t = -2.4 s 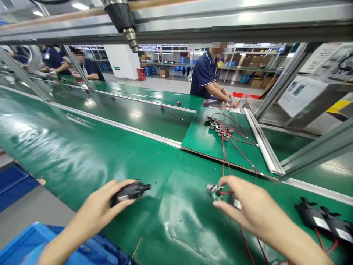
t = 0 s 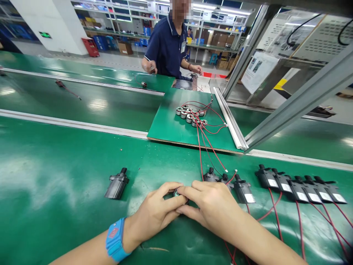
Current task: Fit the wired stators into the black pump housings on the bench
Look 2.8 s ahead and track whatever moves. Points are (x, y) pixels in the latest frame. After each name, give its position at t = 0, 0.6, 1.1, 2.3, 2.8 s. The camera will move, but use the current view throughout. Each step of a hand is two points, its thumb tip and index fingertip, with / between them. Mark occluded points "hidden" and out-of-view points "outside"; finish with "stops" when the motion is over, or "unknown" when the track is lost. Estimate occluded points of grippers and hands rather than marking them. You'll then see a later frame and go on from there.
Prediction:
black pump housing: (176, 197) (181, 206) (181, 225) stops
black pump housing: (117, 185) (117, 185) (115, 185) (165, 185) (167, 191)
stator with green board and red wire: hidden hidden (202, 124) (201, 175) (173, 190)
left hand: (181, 207)/(188, 202) (184, 204)/(192, 201) (125, 179)/(108, 186) (172, 194)/(172, 171) (177, 200)/(175, 183)
right hand: (178, 209)/(181, 195) (186, 199)/(190, 188) (209, 125)/(206, 126) (199, 195)/(194, 172) (169, 203)/(169, 180)

